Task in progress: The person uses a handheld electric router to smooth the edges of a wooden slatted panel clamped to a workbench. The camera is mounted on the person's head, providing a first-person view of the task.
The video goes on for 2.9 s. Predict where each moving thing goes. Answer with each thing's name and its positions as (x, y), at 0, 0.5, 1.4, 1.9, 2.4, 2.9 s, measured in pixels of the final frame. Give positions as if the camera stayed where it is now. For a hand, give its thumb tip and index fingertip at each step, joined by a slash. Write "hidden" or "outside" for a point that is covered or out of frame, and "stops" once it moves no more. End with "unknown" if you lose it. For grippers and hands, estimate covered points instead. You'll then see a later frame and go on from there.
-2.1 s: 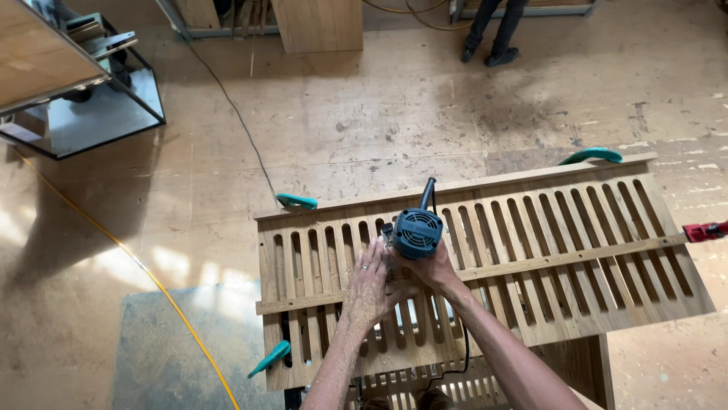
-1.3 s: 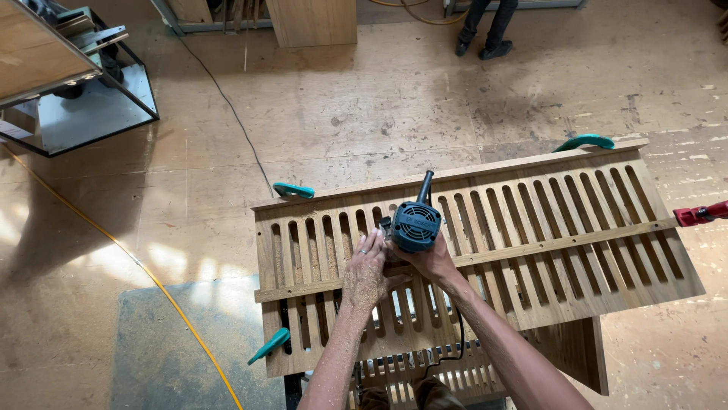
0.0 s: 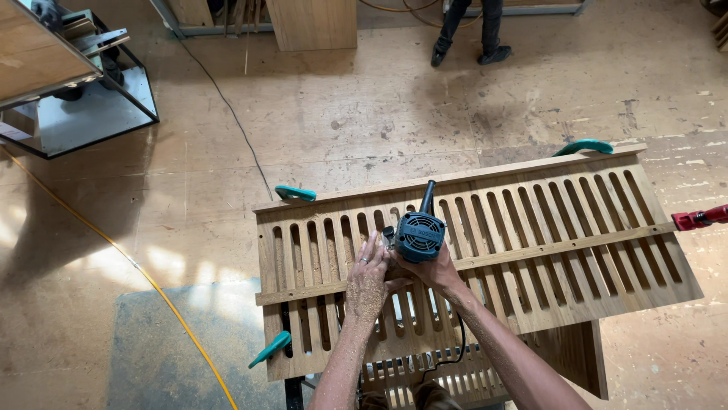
blue handheld electric router: (417, 238) (409, 219) (405, 239) (408, 243) (410, 247) (405, 228)
left hand: (412, 285)/(388, 253) (409, 280)/(413, 267) (385, 264)/(377, 249) unknown
right hand: (389, 255)/(402, 234) (392, 235)/(398, 208) (352, 257)/(361, 224) unknown

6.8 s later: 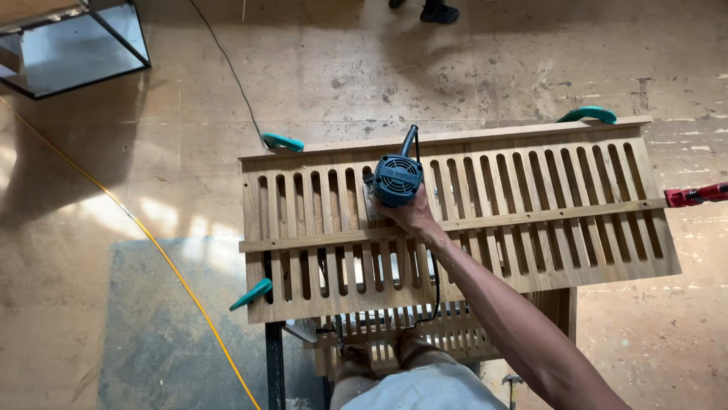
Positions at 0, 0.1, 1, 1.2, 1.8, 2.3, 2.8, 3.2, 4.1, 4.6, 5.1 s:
blue handheld electric router: (396, 183) (395, 182) (395, 154) (390, 155) (394, 181) (410, 198) (398, 176) (374, 161) (370, 186) (382, 164) (386, 151)
right hand: (355, 202)/(383, 172) (371, 200)/(383, 173) (358, 172)/(373, 152) (357, 173)/(378, 145) (367, 195)/(394, 163) (381, 212)/(397, 178) (371, 192)/(394, 162) (361, 177)/(376, 142) (361, 210)/(379, 174) (364, 181)/(377, 160) (368, 155)/(379, 148)

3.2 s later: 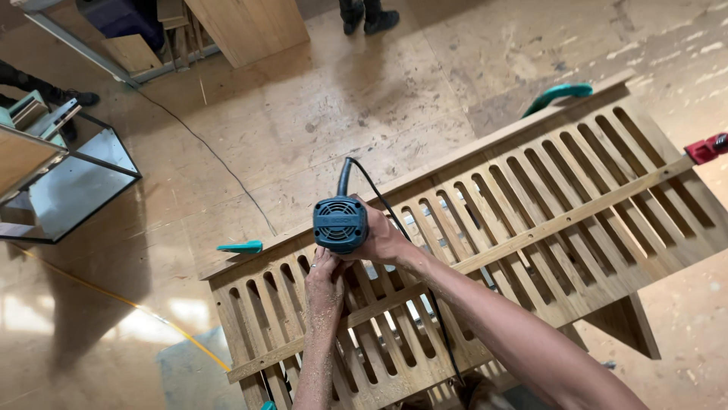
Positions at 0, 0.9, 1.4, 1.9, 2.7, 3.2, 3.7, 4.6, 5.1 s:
blue handheld electric router: (340, 227) (344, 257) (346, 231) (343, 219) (310, 206) (309, 214) (316, 219) (351, 255) (349, 251)
left hand: (350, 261)/(350, 250) (354, 300)/(351, 303) (357, 293)/(352, 268) (354, 287)/(346, 263) (322, 284)/(313, 261) (318, 287)/(315, 265) (318, 290)/(315, 267) (347, 300)/(335, 279) unknown
right hand: (327, 256)/(331, 211) (339, 291)/(347, 243) (333, 258)/(341, 228) (325, 231)/(336, 216) (293, 221)/(301, 211) (293, 230)/(304, 222) (299, 233)/(309, 215) (297, 294)/(338, 244) unknown

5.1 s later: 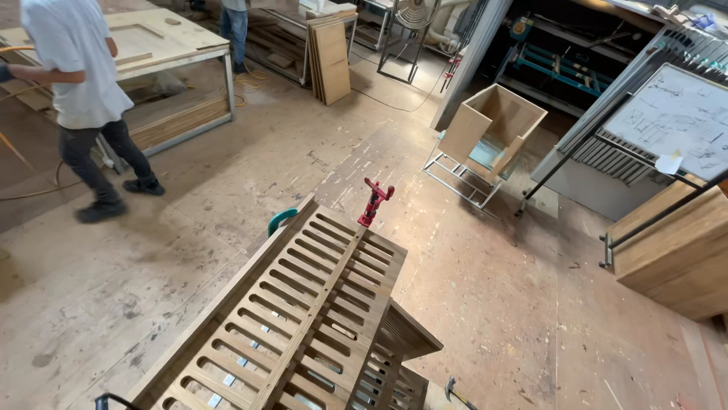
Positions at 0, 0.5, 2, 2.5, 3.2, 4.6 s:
blue handheld electric router: outside outside (160, 399) (158, 386) (131, 405) outside

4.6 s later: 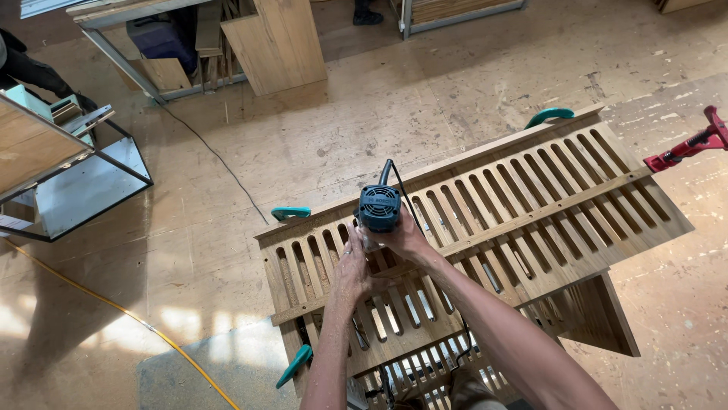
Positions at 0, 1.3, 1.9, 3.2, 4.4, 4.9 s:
blue handheld electric router: (379, 211) (384, 218) (395, 235) (369, 199) (379, 244) (374, 230)
left hand: (392, 285)/(351, 227) (397, 285)/(357, 232) (394, 285)/(365, 244) (395, 284)/(340, 249) (393, 321)/(341, 267) (396, 318)/(342, 266)
right hand: (360, 237)/(373, 206) (363, 243)/(377, 208) (369, 255)/(389, 227) (358, 215)/(364, 184) (363, 261)/(377, 223) (357, 248)/(373, 211)

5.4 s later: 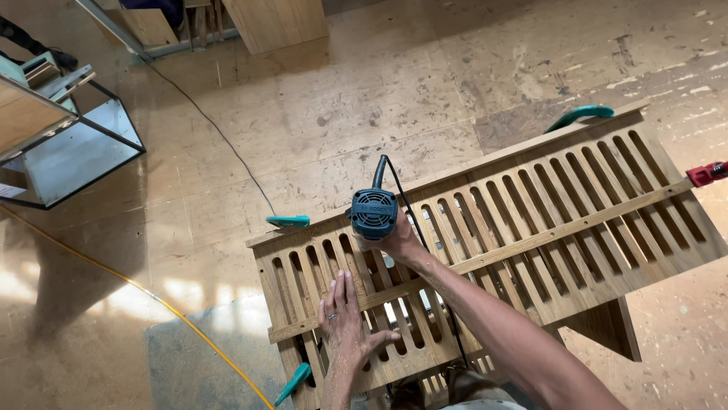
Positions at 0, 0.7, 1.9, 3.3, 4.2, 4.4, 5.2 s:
blue handheld electric router: (373, 216) (377, 220) (387, 222) (391, 226) (366, 198) (356, 176) (349, 198)
left hand: (403, 334)/(347, 275) (401, 337)/(349, 271) (365, 275)/(345, 249) (377, 276)/(368, 246) (369, 258)/(361, 238) (358, 246)/(345, 226) (353, 259)/(347, 241)
right hand: (357, 236)/(371, 198) (359, 243)/(374, 207) (362, 249)/(372, 216) (363, 253)/(384, 213) (343, 207)/(356, 193) (325, 187)/(340, 173) (330, 209)/(343, 197)

